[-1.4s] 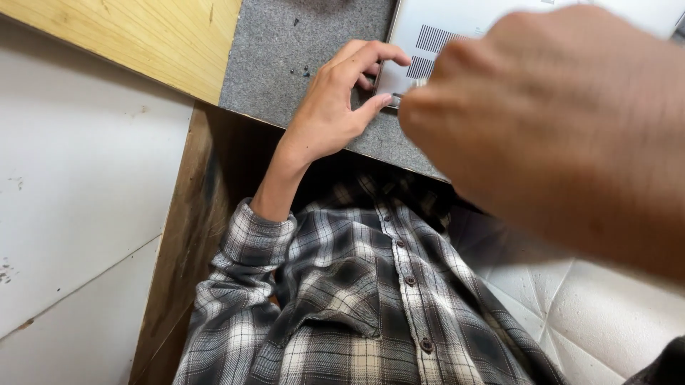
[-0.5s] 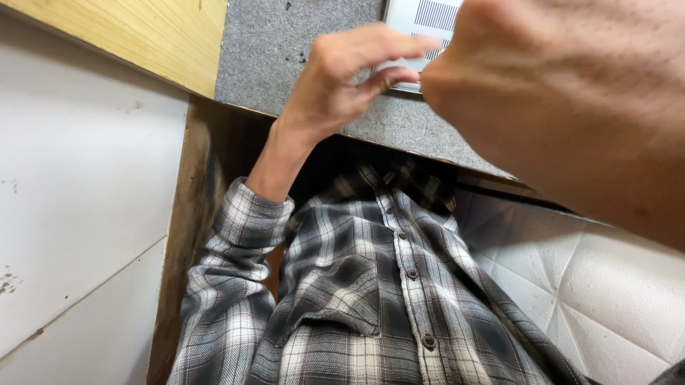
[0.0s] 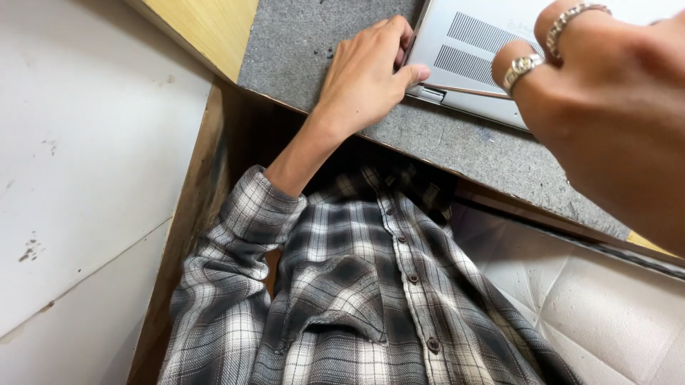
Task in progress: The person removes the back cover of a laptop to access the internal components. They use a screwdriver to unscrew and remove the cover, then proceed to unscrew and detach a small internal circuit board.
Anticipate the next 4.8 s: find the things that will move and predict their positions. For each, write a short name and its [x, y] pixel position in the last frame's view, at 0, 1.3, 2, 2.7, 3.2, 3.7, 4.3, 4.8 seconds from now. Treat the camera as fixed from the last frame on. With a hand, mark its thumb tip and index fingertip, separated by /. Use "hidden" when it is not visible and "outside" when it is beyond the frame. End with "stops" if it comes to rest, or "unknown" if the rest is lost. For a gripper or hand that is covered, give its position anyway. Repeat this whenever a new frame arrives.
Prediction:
long black-handled screwdriver: [503, 96] [496, 118] [490, 101] [621, 62] [652, 212] [661, 227] [670, 225] [651, 216]
left hand: [432, 71]/[407, 55] [428, 66]/[411, 50] [410, 85]/[412, 42] [411, 74]/[407, 8] [418, 76]/outside [551, 194]/[585, 164] [540, 195]/[575, 157] [550, 192]/[580, 156]
right hand: [579, 72]/[554, 65] [535, 183]/[572, 166] [580, 123]/[575, 165] [677, 107]/[636, 68] [682, 248]/[666, 223] [679, 253]/[673, 233] outside/[682, 231] [679, 266]/[665, 221]

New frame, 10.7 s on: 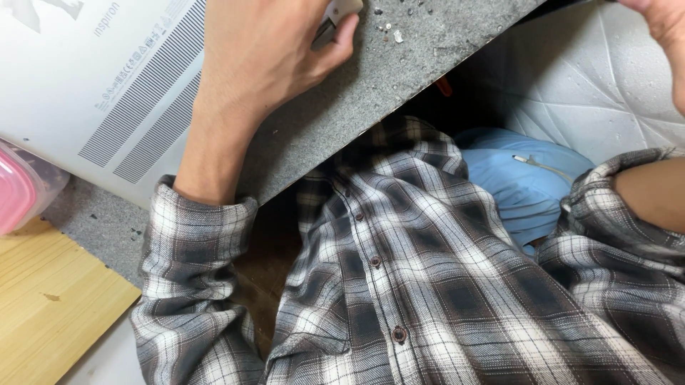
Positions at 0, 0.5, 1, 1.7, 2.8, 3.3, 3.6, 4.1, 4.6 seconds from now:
silver laptop back cover: hidden [148, 52] [143, 52] [124, 53] [134, 41] [148, 25] [207, 0] [149, 84] [154, 93]

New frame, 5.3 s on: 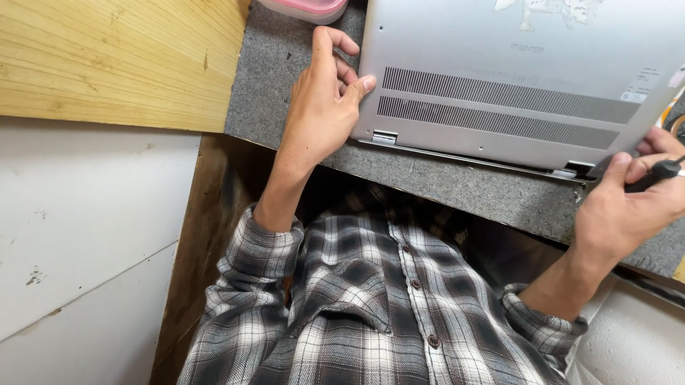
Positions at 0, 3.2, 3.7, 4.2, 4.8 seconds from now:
long black-handled screwdriver: [669, 169] hidden [637, 101] [663, 156] outside
silver laptop back cover: [519, 64] [496, 70] [492, 54] [487, 39] outside
left hand: [370, 83]/[357, 57] [372, 110]/[362, 84] [362, 80]/[353, 60] outside [484, 63]/[490, 52]

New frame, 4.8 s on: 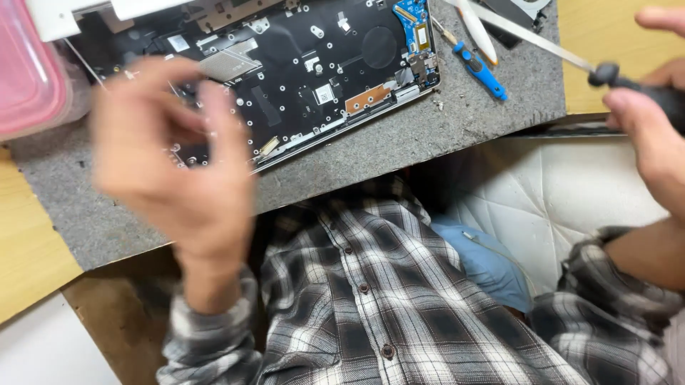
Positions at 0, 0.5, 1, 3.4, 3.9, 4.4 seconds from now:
long black-handled screwdriver: [578, 62] [574, 127] [575, 129] [554, 80] [560, 79] hidden
left hand: [218, 89]/[207, 79] [423, 106]/[418, 86] [434, 106]/[415, 72] [440, 110]/[420, 76] stops
right hand: [609, 86]/[618, 40] [608, 146]/[596, 119] [607, 147]/[593, 117] [601, 99]/[574, 81] [614, 96]/[585, 84] unknown

